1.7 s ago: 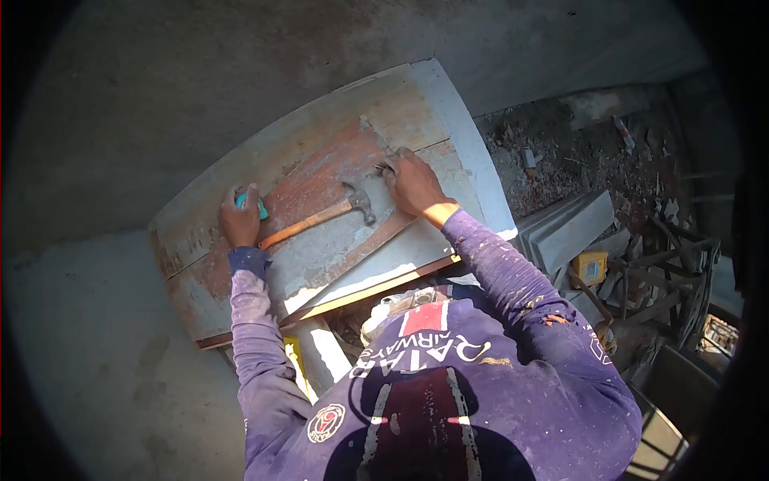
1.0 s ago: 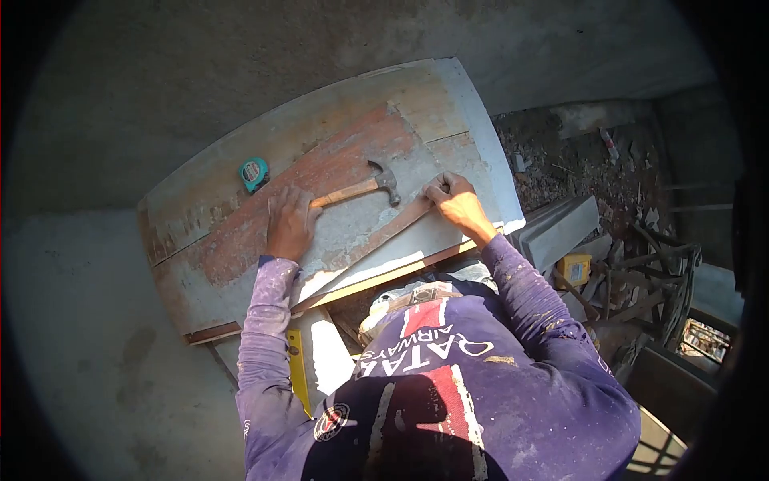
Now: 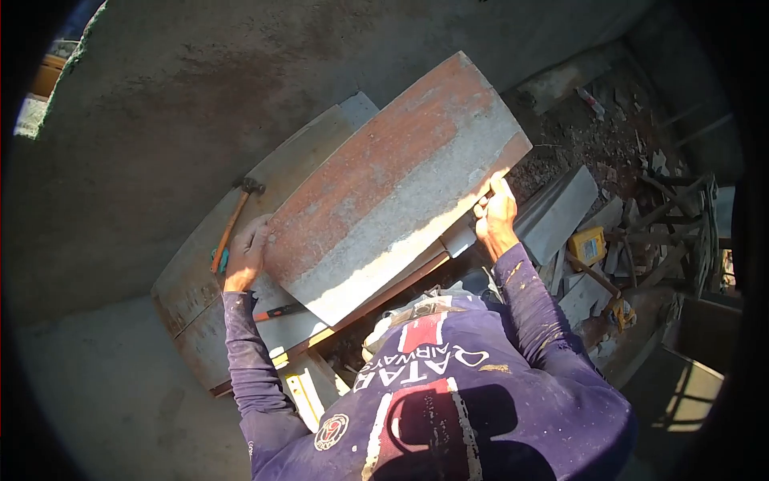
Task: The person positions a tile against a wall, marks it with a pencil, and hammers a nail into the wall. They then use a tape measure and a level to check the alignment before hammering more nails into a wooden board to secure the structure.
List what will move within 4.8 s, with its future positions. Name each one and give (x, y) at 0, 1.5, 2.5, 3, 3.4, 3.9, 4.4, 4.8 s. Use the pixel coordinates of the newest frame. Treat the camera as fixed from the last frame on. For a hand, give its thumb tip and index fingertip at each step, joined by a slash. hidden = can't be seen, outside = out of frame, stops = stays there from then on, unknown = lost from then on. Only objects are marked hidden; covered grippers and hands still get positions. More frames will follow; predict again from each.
reddish cement-stained board: (394, 190) (417, 169) (431, 173) (417, 149) (408, 139) (428, 166) stops
small metal nail: hidden hidden hidden hidden hidden (371, 187) (402, 311) (387, 289)
left hand: (269, 233)/(258, 218) (500, 249)/(495, 250) (503, 238)/(475, 241) (449, 164)/(416, 158) (425, 155)/(397, 142) (385, 194)/(378, 191) (412, 307)/(406, 305) (398, 283)/(385, 284)
right hand: (494, 174)/(490, 180) (402, 139)/(396, 152) (395, 140)/(397, 151) (399, 143)/(400, 155) (408, 122)/(405, 129) (370, 182)/(368, 185) (229, 227)/(234, 217) (245, 247)/(234, 222)

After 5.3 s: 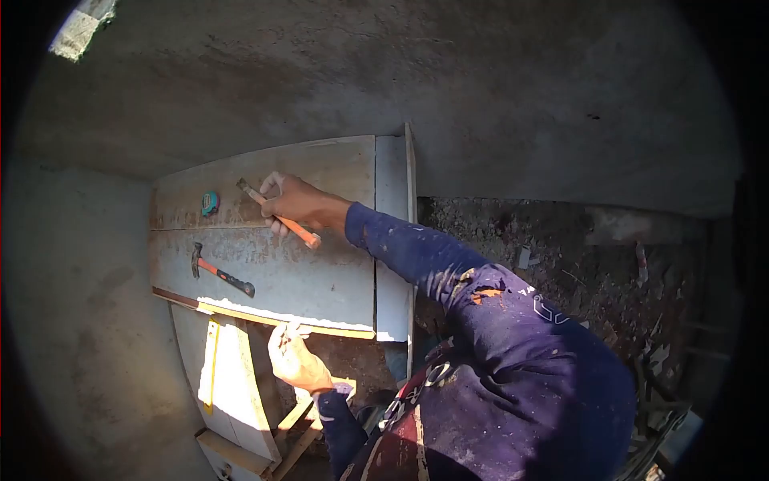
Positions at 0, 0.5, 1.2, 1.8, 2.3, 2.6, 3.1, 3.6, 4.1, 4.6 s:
wooden-handled claw hammer: (279, 214) (513, 258) (480, 219) (462, 205) (453, 202) (460, 203) (468, 201) (455, 208) (446, 207) (448, 209)
reddish cement-stained board: (412, 234) (412, 234) (396, 248) (394, 250) (393, 251) (393, 251) (394, 252) (393, 250) (393, 252) (406, 251)
small metal nail: (362, 253) (438, 161) (420, 152) (424, 154) (422, 152) (422, 152) (418, 151) (422, 152) stops
left hand: (291, 330)/(284, 322) (438, 167)/(440, 160) (416, 152)/(424, 151) (418, 151)/(424, 151) (420, 152)/(421, 150) (419, 152)/(420, 150) (412, 149)/(415, 149) (418, 150)/(422, 151) (415, 153)/(416, 150) (413, 194)/(405, 176)
right hand: (270, 212)/(271, 196) (511, 250)/(511, 233) (482, 219)/(471, 221) (458, 206)/(453, 213) (454, 205)/(453, 211) (457, 204)/(454, 213) (458, 206)/(455, 213) (455, 206)/(452, 214) (446, 209)/(444, 218) (444, 211)/(438, 222)

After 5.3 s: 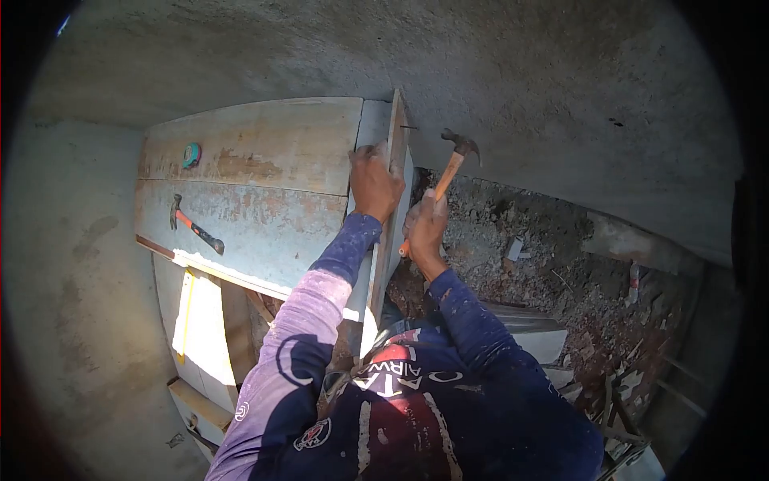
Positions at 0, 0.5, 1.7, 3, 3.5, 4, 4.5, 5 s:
wooden-handled claw hammer: (440, 190) (434, 188) (424, 186) (417, 190) (421, 191) (412, 273) (397, 305) (257, 305)
reddish cement-stained board: (388, 219) (387, 222) (388, 222) (388, 223) (390, 223) (425, 251) stops
left hand: (392, 163)/(383, 144) (393, 165)/(382, 144) (392, 163)/(382, 145) (394, 164)/(383, 145) (395, 164)/(384, 143) (315, 293)/(303, 278) (347, 371)/(338, 355) (321, 369)/(320, 363)
right hand: (423, 189)/(417, 200) (420, 187)/(419, 196) (412, 185)/(409, 190) (409, 186)/(405, 194) (411, 186)/(412, 196) (417, 255)/(428, 261) (419, 274)/(430, 281) (304, 273)/(315, 259)

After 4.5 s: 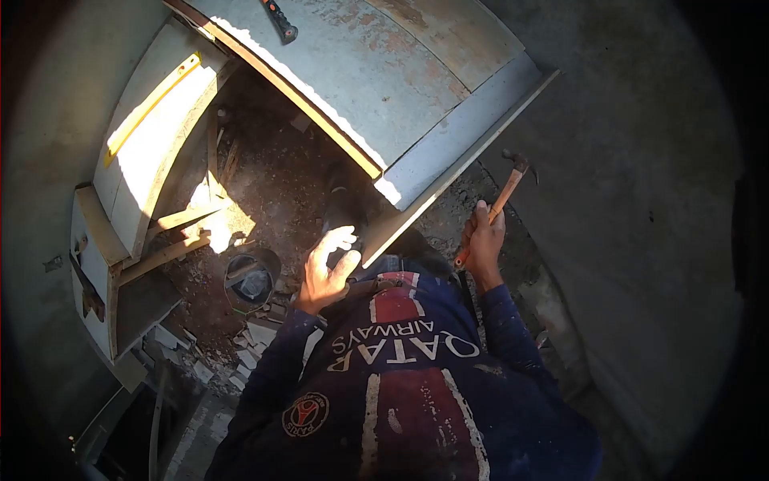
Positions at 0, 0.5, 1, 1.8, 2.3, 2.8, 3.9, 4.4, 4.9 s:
teal tape measure: outside outside outside outside outside outside outside (348, 227) (472, 382)
wooden-handled claw hammer: (496, 208) (382, 100) (387, 80) hidden hidden (342, 81) (360, 43) stops
left hand: (353, 253)/(348, 230) (281, 241)/(282, 234) (249, 299)/(250, 298) (290, 269)/(294, 275) (274, 275)/(273, 275) (221, 269)/(225, 266) outside (334, 120)/(346, 122) (416, 166)/(426, 168)
right hand: (482, 200)/(484, 212) (408, 117)/(422, 116) (381, 69)/(403, 55) (378, 12)/(409, 13) (376, 32)/(405, 29) (370, 79)/(370, 72) outside (326, 209)/(364, 222) (477, 362)/(505, 352)

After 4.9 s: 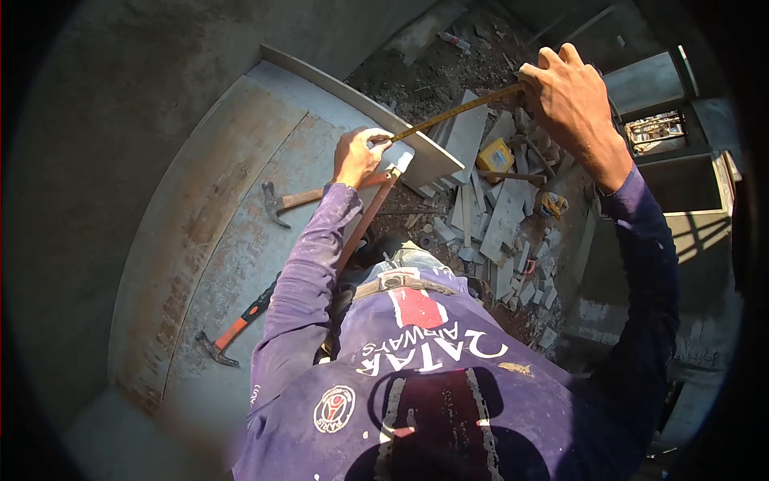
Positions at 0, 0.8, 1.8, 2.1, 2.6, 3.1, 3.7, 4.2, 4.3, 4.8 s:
teal tape measure: (533, 87) (457, 46) (485, 79) (378, 168) (304, 208) (240, 247) stops
wooden-handled claw hammer: (318, 195) (318, 195) (318, 195) (318, 195) (318, 195) (318, 195) (322, 217) (322, 210) stops
yellow spirit level: (357, 429) (357, 429) (357, 429) (357, 429) (357, 429) (357, 429) (357, 429) (354, 434) (351, 431) (312, 460)
left hand: (389, 144)/(387, 138) (374, 118)/(370, 113) (322, 103)/(324, 99) (305, 151)/(298, 138) (212, 250)/(181, 243) (251, 309)/(241, 293) (385, 352)/(379, 354) (356, 414)/(338, 433) (352, 417)/(336, 432) outside/(262, 443)
right hand: (536, 84)/(528, 73) (460, 53)/(463, 43) (473, 86)/(480, 79) (373, 174)/(373, 154) (259, 257)/(253, 219) (312, 209)/(295, 195) (316, 218)/(288, 207) (336, 225)/(311, 204) (353, 223)/(334, 199) (406, 397)/(363, 375)

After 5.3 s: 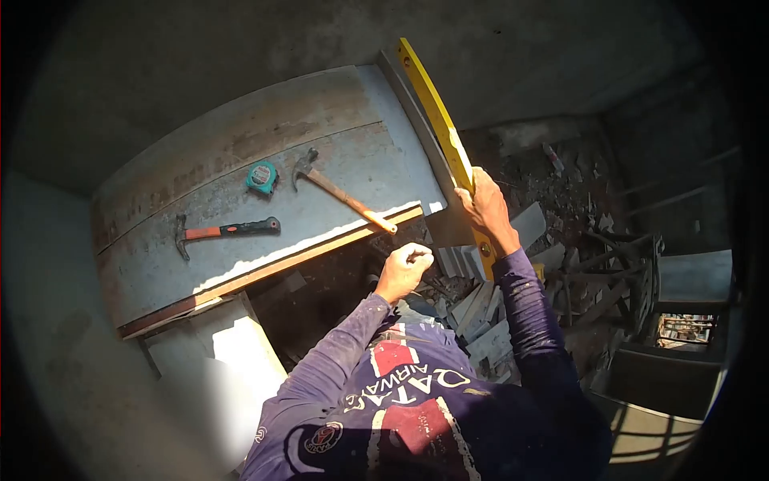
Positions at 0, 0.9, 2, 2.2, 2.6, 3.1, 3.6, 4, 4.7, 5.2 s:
yellow spirit level: (454, 154) (438, 132) (436, 136) (436, 137) (435, 141) (435, 140) (447, 153) (367, 156) (207, 138) (207, 138)
left hand: (427, 256)/(427, 252) (397, 268)/(397, 269) (412, 257)/(410, 260) (421, 252)/(417, 255) (421, 249)/(418, 254) (422, 251)/(419, 254) (425, 253)/(422, 255) (397, 265)/(399, 259) (337, 321)/(340, 302) (332, 256)/(330, 242)
right hand: (459, 189)/(469, 175) (448, 168)/(458, 157) (447, 174)/(454, 150) (447, 174)/(454, 151) (446, 176)/(452, 156) (446, 174)/(452, 153) (457, 190)/(464, 162) (389, 187)/(395, 166) (260, 177)/(254, 165) (366, 201)/(374, 198)

